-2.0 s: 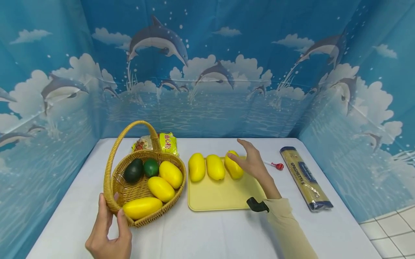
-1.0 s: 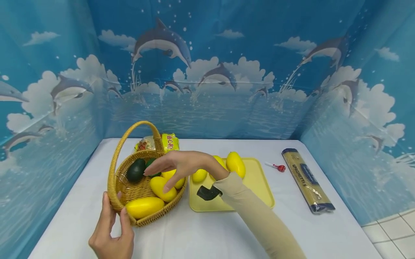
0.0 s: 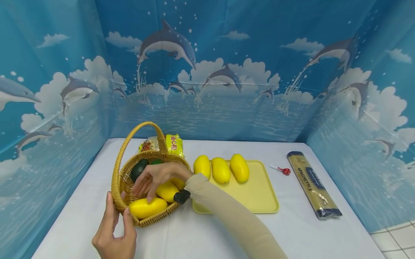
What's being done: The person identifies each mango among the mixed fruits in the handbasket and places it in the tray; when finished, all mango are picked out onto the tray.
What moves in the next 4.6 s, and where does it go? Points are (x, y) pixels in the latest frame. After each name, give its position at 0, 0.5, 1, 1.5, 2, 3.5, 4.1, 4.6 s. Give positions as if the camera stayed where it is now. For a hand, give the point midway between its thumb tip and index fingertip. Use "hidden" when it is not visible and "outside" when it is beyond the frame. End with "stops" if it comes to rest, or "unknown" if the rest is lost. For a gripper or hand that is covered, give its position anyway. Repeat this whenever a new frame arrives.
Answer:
yellow mango: (148, 208) (148, 208) (148, 207) (147, 198) (161, 181) (233, 163) (261, 166) (263, 169)
right hand: (146, 197) (144, 207) (143, 208) (141, 194) (160, 172) (232, 151) (259, 156) (261, 158)

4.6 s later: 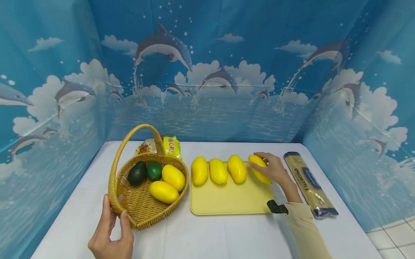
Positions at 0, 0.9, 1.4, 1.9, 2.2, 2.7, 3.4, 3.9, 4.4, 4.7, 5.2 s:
right hand: (258, 159) (255, 158) (257, 158) (257, 156) (259, 152) (248, 139) (206, 163) (180, 174) (166, 177) (162, 181) (156, 187)

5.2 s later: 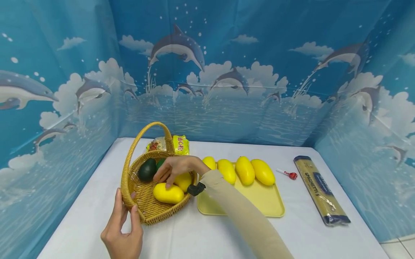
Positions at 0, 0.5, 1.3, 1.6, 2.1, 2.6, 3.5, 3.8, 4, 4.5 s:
yellow mango: (169, 193) (166, 195) (167, 195) (166, 188) (178, 180) (196, 184) (217, 198) stops
right hand: (165, 184) (164, 190) (166, 189) (167, 181) (180, 173) (199, 176) (221, 191) (223, 194) stops

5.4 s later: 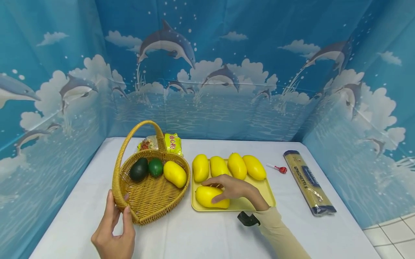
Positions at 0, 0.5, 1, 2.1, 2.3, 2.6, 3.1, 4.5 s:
right hand: (213, 194) (212, 194) (212, 192) (209, 175) (198, 169) (175, 168) (164, 166) (167, 167)

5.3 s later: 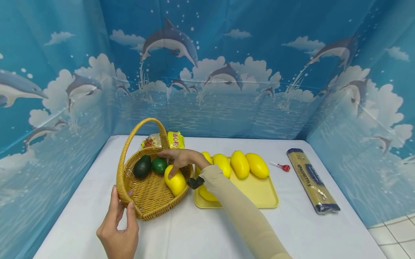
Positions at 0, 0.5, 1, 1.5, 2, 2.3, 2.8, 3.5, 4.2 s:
yellow mango: (175, 181) (174, 180) (172, 178) (171, 177) (173, 176) (177, 178) (190, 185) (219, 189) (239, 195)
right hand: (168, 165) (167, 163) (167, 160) (167, 163) (173, 165) (179, 166) (193, 171) (225, 176) (247, 183)

